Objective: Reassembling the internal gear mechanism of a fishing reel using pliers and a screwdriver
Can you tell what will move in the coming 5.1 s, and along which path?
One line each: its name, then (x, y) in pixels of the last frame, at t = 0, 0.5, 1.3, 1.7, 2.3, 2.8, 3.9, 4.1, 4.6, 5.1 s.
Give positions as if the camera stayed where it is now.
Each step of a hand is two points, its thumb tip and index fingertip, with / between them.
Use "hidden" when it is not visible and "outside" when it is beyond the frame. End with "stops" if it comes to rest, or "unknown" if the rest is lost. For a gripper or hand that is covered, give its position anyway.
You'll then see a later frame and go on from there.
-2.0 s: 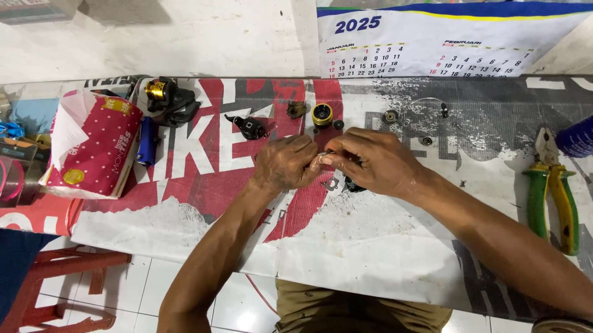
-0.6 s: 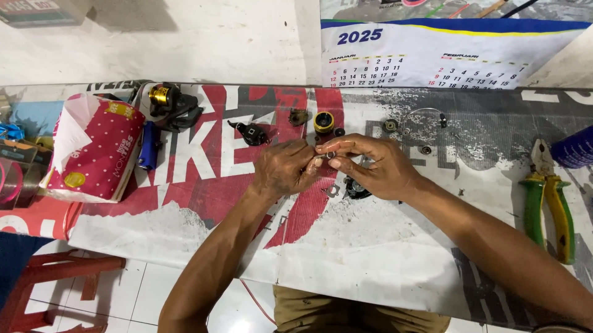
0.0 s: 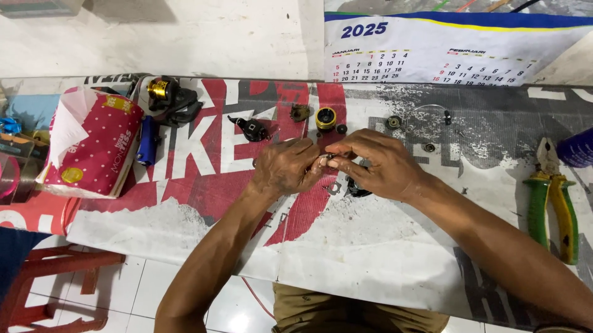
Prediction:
right hand: (334, 161)/(330, 150) (330, 167)/(338, 159) (338, 171)/(344, 163) (331, 179)/(338, 155) (333, 169)/(350, 172) (336, 169)/(347, 169) (344, 168)/(338, 152) (338, 159)/(345, 175) (338, 169)/(336, 154) (333, 164)/(335, 153)

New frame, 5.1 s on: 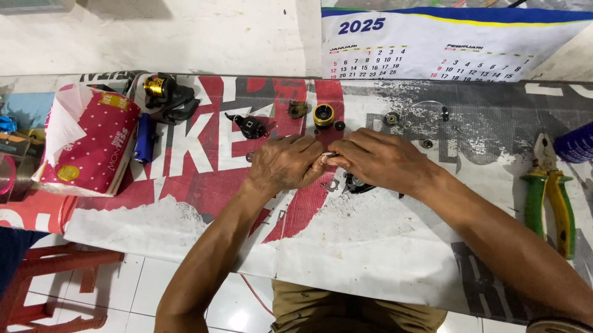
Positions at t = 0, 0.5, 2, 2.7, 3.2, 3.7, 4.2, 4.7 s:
right hand: (331, 161)/(333, 149) (331, 162)/(327, 148) (336, 163)/(330, 150) (330, 162)/(338, 167) (327, 168)/(321, 147) (327, 164)/(340, 162) (326, 161)/(342, 165) (331, 165)/(337, 156)

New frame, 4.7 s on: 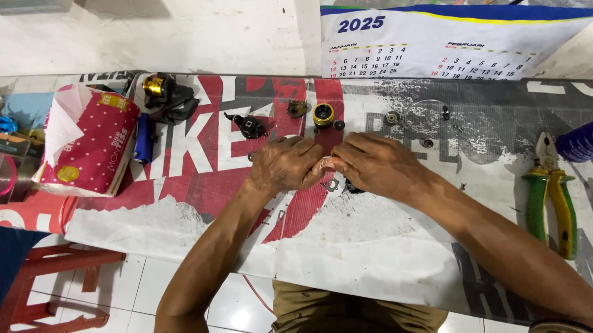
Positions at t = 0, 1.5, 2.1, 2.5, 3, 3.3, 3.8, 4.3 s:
small metal bearing: hidden (330, 154) (330, 155) (334, 153) (329, 145) (330, 142) (332, 139) (342, 133)
left hand: (324, 160)/(311, 160) (327, 161)/(324, 155) (332, 151)/(326, 161) (338, 161)/(337, 152) (334, 150)/(333, 141) (333, 148)/(332, 140) (333, 142)/(333, 138) (322, 148)/(330, 148)
right hand: (331, 165)/(337, 156) (332, 158)/(328, 145) (330, 156)/(324, 148) (333, 154)/(334, 146) (335, 147)/(330, 138) (336, 145)/(329, 132) (333, 148)/(329, 131) (343, 140)/(337, 124)

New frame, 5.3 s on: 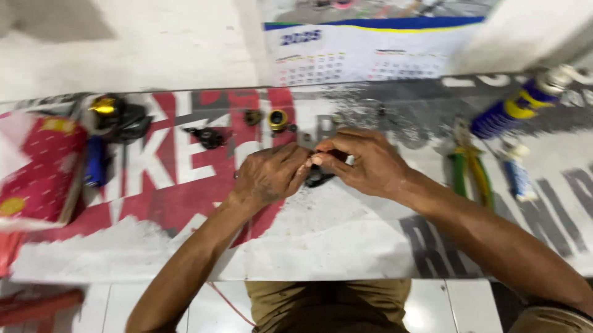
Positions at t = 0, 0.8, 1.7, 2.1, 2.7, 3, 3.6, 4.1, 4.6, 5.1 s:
green and yellow pliers: (468, 162) (462, 161) (362, 177) (316, 191) (303, 184) (293, 183) (285, 187) (288, 189) (277, 174) (268, 168)
red-collared screwdriver: hidden hidden (275, 182) (270, 208) (273, 205) (296, 203) (313, 190) (328, 183) (348, 172) (335, 169)
left hand: (310, 164)/(300, 165) (333, 150)/(321, 160) (300, 177)/(304, 145) (264, 161)/(283, 132) (247, 174)/(275, 130) (278, 186)/(284, 138) (304, 194)/(306, 161) (309, 203)/(306, 197) (292, 182)/(299, 172) (292, 171)/(288, 157)
right hand: (316, 157)/(319, 150) (450, 185)/(471, 156) (352, 191)/(347, 204) (314, 197)/(307, 206) (306, 208)/(297, 155) (281, 209)/(291, 186) (302, 203)/(296, 195) (319, 205)/(304, 190) (356, 191)/(347, 184) (349, 186)/(345, 167)

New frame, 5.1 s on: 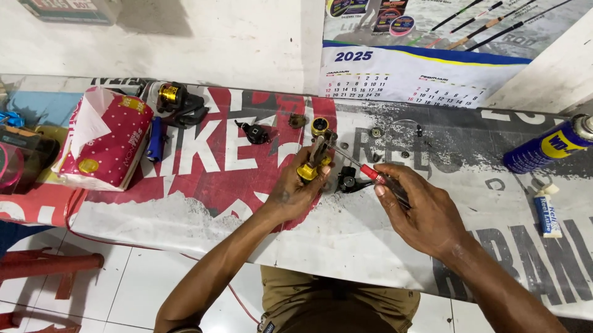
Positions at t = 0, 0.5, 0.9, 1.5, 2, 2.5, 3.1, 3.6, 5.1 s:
green and yellow pliers: (313, 165) (316, 164) (314, 165) (315, 169) (315, 179) (302, 173) (304, 182) (309, 185) (319, 176)
red-collared screwdriver: (372, 174) (375, 166) (374, 170) (370, 172) (375, 187) (377, 193) (365, 195) (366, 186) (369, 182)
left hand: (333, 170)/(330, 159) (333, 168)/(327, 147) (330, 163)/(322, 139) (329, 168)/(316, 146) (317, 179)/(316, 140) (317, 173)/(309, 137) (316, 182)/(306, 144) (296, 164)/(324, 152) (308, 166)/(333, 140)
right hand: (384, 190)/(381, 174) (386, 182)/(380, 162) (385, 186)/(377, 166) (380, 186)/(374, 168) (386, 200)/(378, 184) (387, 211)/(388, 189) (377, 210)/(374, 192) (391, 199)/(372, 181) (381, 195)/(380, 177)

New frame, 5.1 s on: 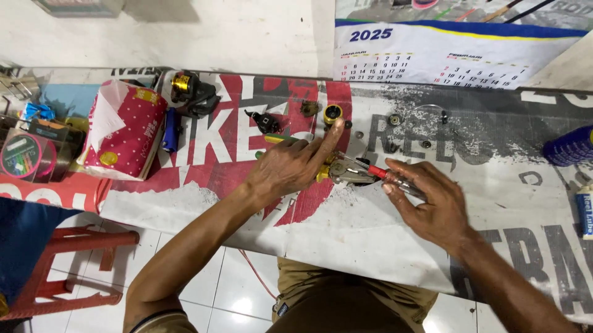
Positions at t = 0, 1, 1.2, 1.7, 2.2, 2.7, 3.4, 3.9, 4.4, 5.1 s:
green and yellow pliers: (324, 167) (300, 160) (299, 160) (298, 159) (300, 161) (299, 160) (304, 158) (302, 156) stops
red-collared screwdriver: (379, 173) (368, 174) (358, 171) (354, 172) stops
left hand: (314, 156)/(339, 128) (311, 167)/(311, 162) (314, 161)/(311, 141) (315, 162)/(309, 129) (316, 162)/(311, 147) (315, 158)/(309, 141) (321, 157)/(313, 132) (320, 155)/(313, 137) (318, 153)/(310, 136) (313, 150)/(306, 133)
right hand: (392, 187)/(391, 168) (377, 189)/(378, 168) (368, 186)/(368, 167) (364, 186)/(362, 167) (360, 184)/(359, 164) (361, 185)/(360, 166) (362, 185)/(363, 166) (362, 187)/(365, 168) stops

